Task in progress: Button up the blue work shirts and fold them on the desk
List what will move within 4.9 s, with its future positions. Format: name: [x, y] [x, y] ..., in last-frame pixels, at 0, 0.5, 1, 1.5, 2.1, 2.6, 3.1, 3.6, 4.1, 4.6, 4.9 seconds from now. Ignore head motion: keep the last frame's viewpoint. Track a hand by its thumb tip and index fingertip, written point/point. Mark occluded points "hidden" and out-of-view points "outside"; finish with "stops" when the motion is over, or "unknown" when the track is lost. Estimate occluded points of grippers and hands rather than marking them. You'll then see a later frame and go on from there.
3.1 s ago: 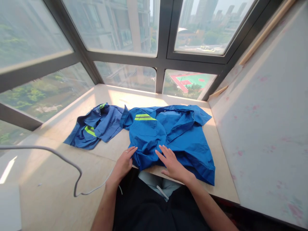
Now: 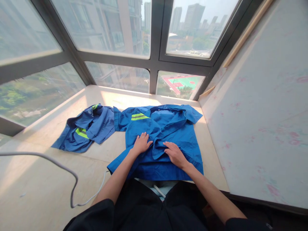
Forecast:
bright blue work shirt with yellow stripes: [160, 139] [162, 135] stops
left hand: [152, 141]/[149, 135] [154, 127]/[150, 122] [151, 141]/[147, 129] [137, 148]/[135, 137] [131, 141]/[128, 132] [128, 134]/[128, 136] [153, 145]/[151, 148] [155, 164]/[154, 152] [138, 149]/[138, 148] [149, 164]/[147, 169] [156, 167]/[152, 172]
right hand: [167, 151]/[163, 152] [169, 165]/[166, 167] [171, 146]/[169, 141] [170, 146]/[170, 139] [170, 145]/[170, 138] [170, 145]/[170, 138] [170, 146]/[170, 139] [166, 143]/[169, 138] [175, 132]/[178, 136] [166, 150]/[165, 149] [159, 161]/[159, 154]

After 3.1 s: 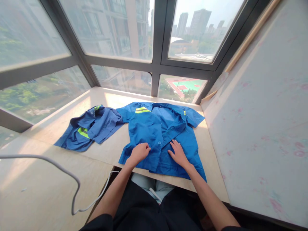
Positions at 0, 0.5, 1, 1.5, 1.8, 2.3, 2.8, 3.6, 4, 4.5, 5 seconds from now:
left hand: [151, 148]/[149, 152] [152, 168]/[152, 155] [135, 152]/[136, 151] [145, 167]/[143, 173] [153, 171]/[149, 176] [153, 164]/[150, 167] [155, 164]/[149, 170] [164, 166]/[160, 169] [161, 164]/[159, 166] [164, 163]/[161, 163] [163, 157]/[162, 158]
right hand: [169, 150]/[169, 143] [164, 147]/[168, 141] [174, 136]/[177, 140] [164, 154]/[163, 153] [156, 165]/[157, 157] [154, 175]/[156, 155] [170, 164]/[168, 162] [169, 163]/[166, 162] [169, 162]/[167, 156] [168, 160]/[163, 158] [166, 159]/[162, 155]

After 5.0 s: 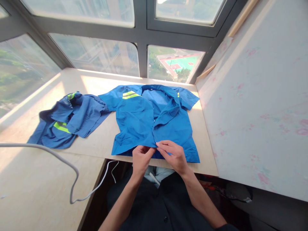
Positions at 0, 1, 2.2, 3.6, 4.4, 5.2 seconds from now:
bright blue work shirt with yellow stripes: [154, 121] [152, 121] [152, 120] [153, 123] [153, 123] [151, 127]
left hand: [156, 146]/[155, 147] [154, 147]/[154, 148] [155, 148]/[157, 145] [131, 155]/[134, 154] [117, 140]/[115, 140] [121, 126]/[109, 124]
right hand: [159, 149]/[154, 145] [158, 143]/[156, 143] [161, 144]/[160, 144] [163, 150]/[161, 147] [189, 144]/[188, 143] [190, 130]/[191, 129]

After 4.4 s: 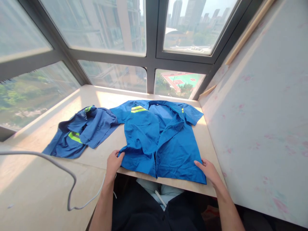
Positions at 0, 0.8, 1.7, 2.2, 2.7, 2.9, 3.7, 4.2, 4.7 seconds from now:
left hand: [124, 152]/[122, 152] [129, 139]/[118, 136] [157, 153]/[151, 151] [154, 148]/[153, 153] [157, 159]/[154, 150] [156, 166]/[155, 151] [156, 155]/[155, 147] [156, 149]/[157, 152] [156, 151]/[158, 150]
right hand: [195, 160]/[194, 160] [196, 145]/[197, 144] [169, 148]/[162, 139] [166, 156]/[160, 156] [163, 155]/[165, 153] [160, 154]/[162, 156] [160, 155]/[163, 160] [163, 156]/[163, 160] [162, 152]/[165, 148]

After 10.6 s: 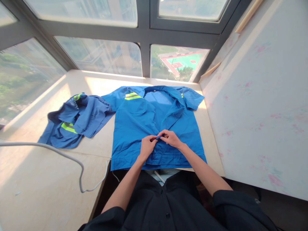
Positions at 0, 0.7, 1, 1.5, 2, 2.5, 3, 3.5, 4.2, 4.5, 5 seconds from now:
left hand: [157, 140]/[160, 137] [157, 139]/[158, 136] [157, 140]/[157, 137] [158, 140]/[158, 138] [156, 137]/[157, 140] [155, 138]/[155, 141] [138, 142]/[133, 134] [128, 144]/[122, 135] [128, 145]/[119, 136] [127, 145]/[119, 136] [123, 147]/[115, 137]
right hand: [161, 138]/[159, 136] [161, 136]/[160, 139] [160, 138]/[158, 140] [159, 139]/[159, 141] [158, 138]/[160, 142] [159, 138]/[159, 141] [177, 139]/[180, 130] [182, 142]/[186, 133] stops

